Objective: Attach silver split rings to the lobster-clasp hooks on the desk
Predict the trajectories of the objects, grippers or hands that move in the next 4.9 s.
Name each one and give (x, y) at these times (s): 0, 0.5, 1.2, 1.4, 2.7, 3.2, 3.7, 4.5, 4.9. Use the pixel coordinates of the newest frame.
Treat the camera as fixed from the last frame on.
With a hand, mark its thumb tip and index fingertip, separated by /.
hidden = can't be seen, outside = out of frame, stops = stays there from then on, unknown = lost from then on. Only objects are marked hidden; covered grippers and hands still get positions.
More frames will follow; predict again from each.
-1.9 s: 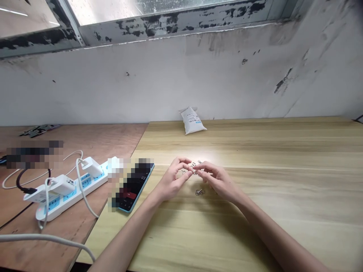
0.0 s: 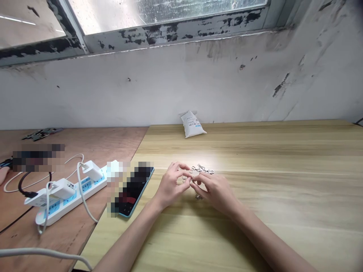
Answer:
silver lobster clasp with ring: (199, 196) (199, 196) (199, 196) (201, 195) (194, 177) (194, 178) (194, 178) (194, 180) (193, 182)
left hand: (190, 178)/(194, 180) (187, 178)/(190, 179) (189, 180)/(191, 180) (200, 198)/(200, 196) (194, 178)/(195, 177) (194, 180)/(194, 181) (195, 180)/(196, 182) (192, 183)/(195, 185) (192, 184)/(194, 187)
right hand: (193, 182)/(193, 184) (198, 176)/(197, 181) (208, 168)/(205, 168) (207, 167)/(205, 169) (197, 179)/(196, 184) (197, 179)/(196, 183) (197, 179)/(192, 180) (196, 180)/(195, 187) (195, 182)/(192, 187)

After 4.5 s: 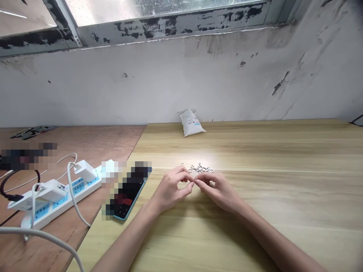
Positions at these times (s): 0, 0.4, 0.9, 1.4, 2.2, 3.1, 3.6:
left hand: (192, 184)/(195, 185) (192, 185)/(194, 187) (187, 180)/(189, 182) (187, 177)/(188, 179) (195, 183)/(192, 188) (189, 179)/(191, 181) (182, 171)/(182, 173)
right hand: (196, 180)/(195, 188) (195, 182)/(191, 188) (195, 180)/(193, 183) (196, 180)/(192, 184) (207, 173)/(196, 171) (197, 176)/(195, 176) (195, 175)/(190, 174)

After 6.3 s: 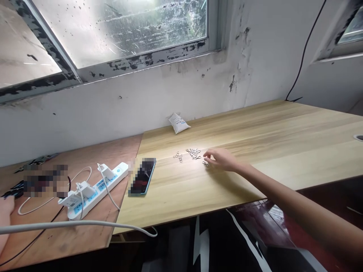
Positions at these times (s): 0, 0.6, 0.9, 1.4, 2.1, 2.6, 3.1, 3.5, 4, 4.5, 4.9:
silver lobster clasp with ring: (205, 162) hidden hidden hidden (189, 152) (187, 152) (184, 156) (186, 157) (186, 157) (186, 157) (188, 162)
right hand: (206, 158)/(205, 159) (210, 163)/(209, 166) (209, 162)/(208, 166) (209, 163)/(208, 166) (190, 151)/(189, 152) (186, 150)/(187, 151) (189, 156)/(188, 158) (187, 156)/(185, 162) (189, 158)/(184, 158) (187, 157)/(188, 164) (190, 163)/(191, 169)

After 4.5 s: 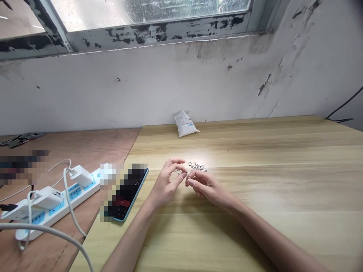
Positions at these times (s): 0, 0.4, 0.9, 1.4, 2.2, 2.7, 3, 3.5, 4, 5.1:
left hand: (185, 174)/(187, 176) (189, 180)/(191, 183) (188, 177)/(188, 179) (190, 180)/(192, 179) (188, 181)/(192, 181) (189, 182)/(194, 182) (187, 181)/(191, 182) (186, 179)/(190, 180) (185, 178)/(188, 179) (191, 187)/(192, 187)
right hand: (189, 180)/(188, 186) (191, 186)/(191, 192) (193, 180)/(190, 183) (195, 181)/(192, 185) (194, 183)/(198, 193) (194, 182)/(196, 190) (192, 184)/(193, 190) (193, 179)/(192, 185) (193, 175)/(191, 180) (203, 164)/(198, 163)

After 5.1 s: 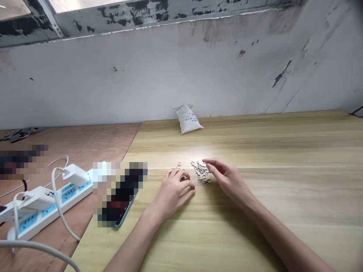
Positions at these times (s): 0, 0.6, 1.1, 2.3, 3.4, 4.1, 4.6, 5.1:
pile of silver lobster clasps: (201, 172) (201, 172) (201, 174) (196, 165) (202, 167) (206, 169) stops
pile of silver split rings: (178, 167) (178, 167) (181, 175) (183, 165) (174, 166) hidden hidden (176, 164)
left hand: (193, 189)/(195, 189) (180, 184)/(177, 177) (191, 175)/(186, 159) (188, 164)/(186, 153) (179, 167)/(182, 169) (186, 167)/(188, 168) (189, 164)/(190, 166) (186, 162)/(186, 162)
right hand: (207, 165)/(202, 163) (208, 166)/(203, 166) (197, 179)/(195, 162) (192, 166)/(191, 152) (199, 165)/(198, 168) (200, 165)/(198, 167) (199, 165)/(197, 166) (198, 162)/(197, 163)

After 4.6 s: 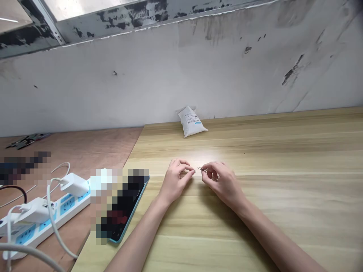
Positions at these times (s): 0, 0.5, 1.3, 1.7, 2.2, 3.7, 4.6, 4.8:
silver lobster clasp: (201, 168) (201, 167) (196, 174) (196, 172) (196, 171) (199, 180) stops
right hand: (204, 172)/(203, 173) (203, 169)/(202, 169) (198, 175)/(197, 178) (198, 174)/(198, 176) (199, 172)/(198, 173) (199, 173)/(194, 177) stops

